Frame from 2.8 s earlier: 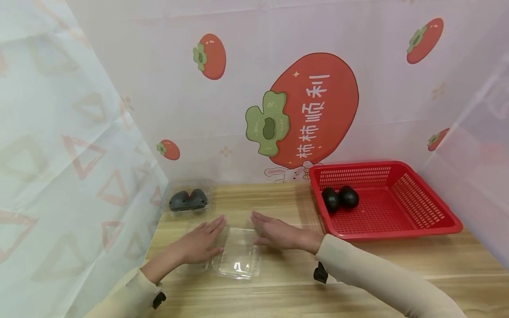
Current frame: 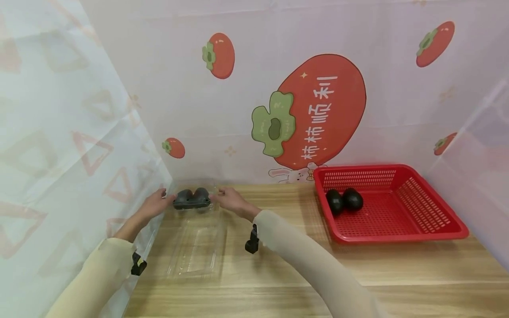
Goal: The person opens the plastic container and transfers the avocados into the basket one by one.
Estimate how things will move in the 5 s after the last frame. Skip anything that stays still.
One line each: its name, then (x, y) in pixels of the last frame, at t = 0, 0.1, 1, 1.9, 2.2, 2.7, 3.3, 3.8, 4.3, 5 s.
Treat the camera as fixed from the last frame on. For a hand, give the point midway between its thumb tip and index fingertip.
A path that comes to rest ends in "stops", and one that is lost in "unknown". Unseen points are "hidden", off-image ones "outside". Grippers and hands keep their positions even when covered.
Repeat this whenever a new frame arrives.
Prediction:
clear plastic avocado container with hinged lid: (192, 198) (193, 199) (193, 197) (214, 186) (223, 185) (238, 187) (259, 201) (268, 214) (268, 223) (267, 223)
dark avocado: (201, 196) (201, 197) (202, 196) (223, 186) (232, 185) (248, 187) (270, 201) (279, 215) (279, 223) (277, 220)
dark avocado: (184, 199) (184, 199) (185, 198) (204, 188) (213, 188) (228, 189) (249, 203) (258, 216) (257, 225) (257, 224)
left hand: (168, 191) (169, 192) (168, 196) (190, 186) (200, 186) (215, 189) (235, 204) (247, 223) (247, 232) (248, 216)
right hand: (212, 192) (212, 192) (213, 193) (235, 182) (245, 181) (262, 183) (284, 196) (292, 216) (293, 222) (295, 221)

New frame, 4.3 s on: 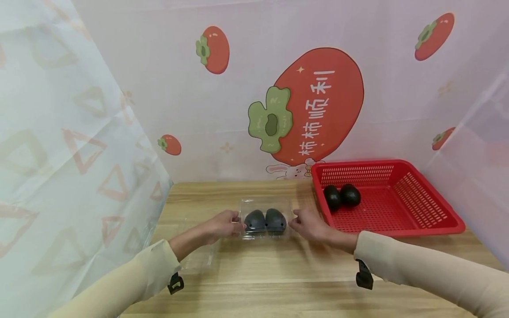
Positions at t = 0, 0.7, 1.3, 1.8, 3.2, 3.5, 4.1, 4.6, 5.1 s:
left hand: (244, 230) (245, 213) (261, 216) (277, 230) (289, 238) (289, 237) (291, 237) stops
right hand: (290, 219) (293, 218) (296, 237) (291, 244) (292, 242) stops

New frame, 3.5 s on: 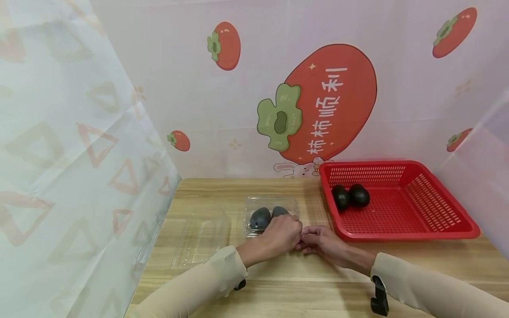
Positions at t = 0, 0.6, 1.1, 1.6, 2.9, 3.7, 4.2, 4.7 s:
left hand: (296, 236) (298, 236) (300, 234) (301, 235) (243, 223) (246, 236) stops
right hand: (299, 240) (300, 239) (300, 239) (301, 239) (279, 240) (253, 232) (250, 236) (246, 233)

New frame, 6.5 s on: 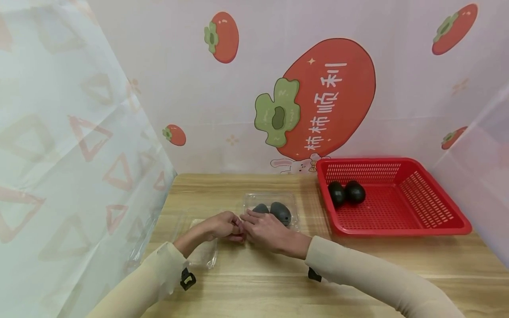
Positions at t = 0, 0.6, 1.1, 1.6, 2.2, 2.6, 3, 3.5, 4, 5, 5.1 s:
left hand: (242, 235) (243, 234) (242, 235) (242, 230) (252, 216) (252, 217) (253, 215) (255, 214) (256, 215) (257, 220) (257, 220)
right hand: (243, 230) (252, 225) (264, 220) (269, 210) (273, 200) (273, 191) (274, 180) (280, 163) (283, 155) (285, 169) (286, 175)

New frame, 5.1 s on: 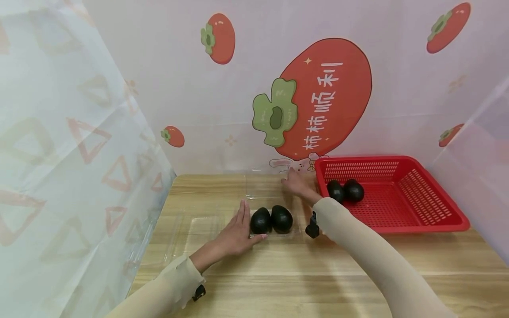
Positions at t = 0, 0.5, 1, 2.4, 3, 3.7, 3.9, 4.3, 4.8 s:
right hand: (285, 174) (282, 192) (283, 189) (272, 191) (275, 212) (277, 219) (277, 220) stops

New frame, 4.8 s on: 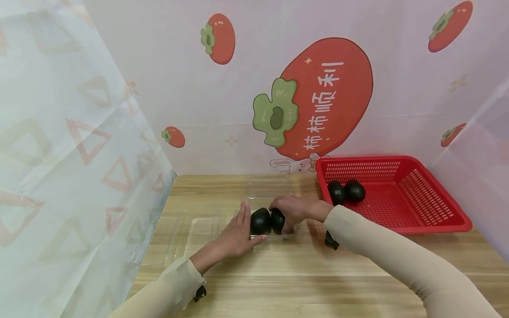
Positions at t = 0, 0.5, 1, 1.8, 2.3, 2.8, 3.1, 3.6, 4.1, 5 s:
dark avocado: (279, 221) (278, 221) (278, 222) (280, 215) (283, 210) (287, 207) (292, 205) (302, 196) (313, 189) (332, 179)
right hand: (276, 224) (275, 225) (276, 225) (276, 220) (278, 215) (281, 213) (285, 210) (295, 202) (305, 193) (325, 184)

